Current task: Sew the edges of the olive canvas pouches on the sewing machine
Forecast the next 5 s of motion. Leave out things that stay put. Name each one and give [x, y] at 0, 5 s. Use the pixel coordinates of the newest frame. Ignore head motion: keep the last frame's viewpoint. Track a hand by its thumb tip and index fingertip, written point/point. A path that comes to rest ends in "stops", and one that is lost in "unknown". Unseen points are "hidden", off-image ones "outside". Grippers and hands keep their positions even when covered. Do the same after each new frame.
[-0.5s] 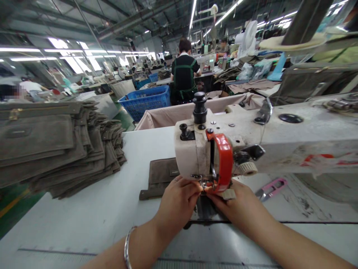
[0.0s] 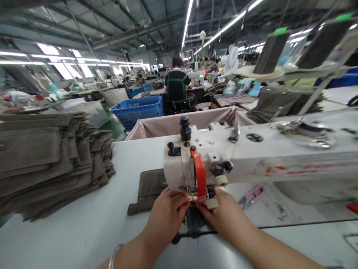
left hand: [186, 203]/[191, 204] outside
right hand: [201, 203]/[197, 204] [255, 263]/[246, 238]

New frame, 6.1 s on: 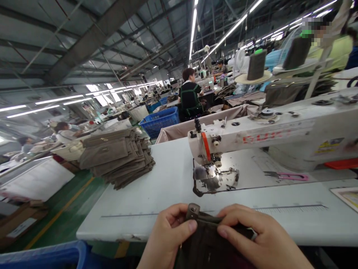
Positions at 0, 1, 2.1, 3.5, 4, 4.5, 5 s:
olive canvas pouch: [206, 241] [186, 180] [186, 180] [187, 181] [188, 181] [188, 174] [190, 175]
left hand: [200, 223]/[198, 213] [201, 163]/[200, 162] [206, 181]/[212, 178] [199, 191]/[211, 180] [211, 190]/[217, 184] [210, 187]/[213, 184] [209, 191]/[214, 189]
right hand: [221, 227]/[220, 235] [205, 183]/[203, 184] [213, 188]/[208, 188] [226, 176]/[223, 174] [219, 200]/[213, 200] [220, 194]/[212, 194] [224, 193]/[220, 197]

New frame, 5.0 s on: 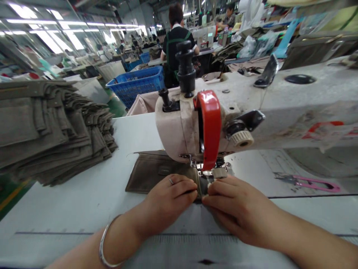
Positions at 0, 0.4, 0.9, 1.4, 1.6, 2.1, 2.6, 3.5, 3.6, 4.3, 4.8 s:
olive canvas pouch: [164, 173] [164, 172] [165, 173] [163, 173] [163, 168] [161, 155] [162, 152] [173, 214] [176, 221] [170, 214] [180, 220]
left hand: [192, 200]/[200, 196] [194, 195]/[200, 196] [195, 197]/[202, 199] [195, 205]/[204, 201] [194, 200]/[201, 198] [192, 175]/[196, 176] [190, 167]/[194, 167] [181, 184]/[197, 184] [184, 188]/[198, 189] [161, 190]/[155, 186] [154, 257]/[158, 221]
right hand: [215, 208]/[208, 212] [214, 208]/[205, 207] [215, 209]/[203, 209] [215, 211]/[198, 205] [213, 207]/[199, 203] [208, 191]/[198, 177] [207, 192]/[197, 178] [204, 208]/[188, 192] [206, 208]/[190, 195] [210, 206]/[191, 195] [208, 257]/[211, 264]

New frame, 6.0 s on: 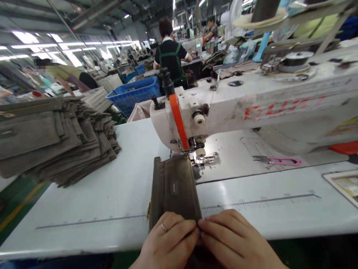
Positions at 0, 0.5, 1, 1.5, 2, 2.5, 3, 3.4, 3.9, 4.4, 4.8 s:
olive canvas pouch: [175, 194] [171, 181] [170, 164] [167, 147] [164, 141] [158, 174] [163, 186] [164, 185] [163, 183] [161, 179] [161, 165]
left hand: [196, 245]/[204, 238] [188, 216]/[199, 214] [184, 190]/[194, 188] [184, 167]/[190, 166] [184, 161]/[189, 161] [187, 189]/[186, 175] [201, 203]/[199, 188] [192, 203]/[197, 187] [185, 199]/[195, 188] [185, 198]/[198, 187] [185, 180]/[194, 171]

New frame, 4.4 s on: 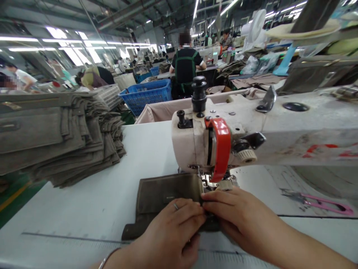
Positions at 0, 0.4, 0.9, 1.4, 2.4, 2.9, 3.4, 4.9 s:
olive canvas pouch: [167, 201] [168, 181] [168, 166] [167, 174] [166, 167] stops
left hand: [195, 233]/[212, 221] [195, 206]/[206, 197] [191, 193]/[198, 187] [199, 196]/[203, 194] [198, 183]/[201, 185] [198, 182]/[201, 183] [198, 181]/[201, 182] [200, 188]/[204, 177]
right hand: [219, 216]/[201, 213] [218, 204]/[203, 195] [221, 189]/[216, 183] [213, 199]/[205, 196] [213, 189]/[205, 187] [211, 188]/[205, 188] [211, 187]/[205, 187] [213, 188]/[205, 184]

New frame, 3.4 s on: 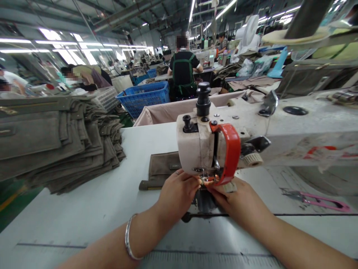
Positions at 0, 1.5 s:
left hand: [200, 183]/[203, 184] [204, 190]/[208, 179]

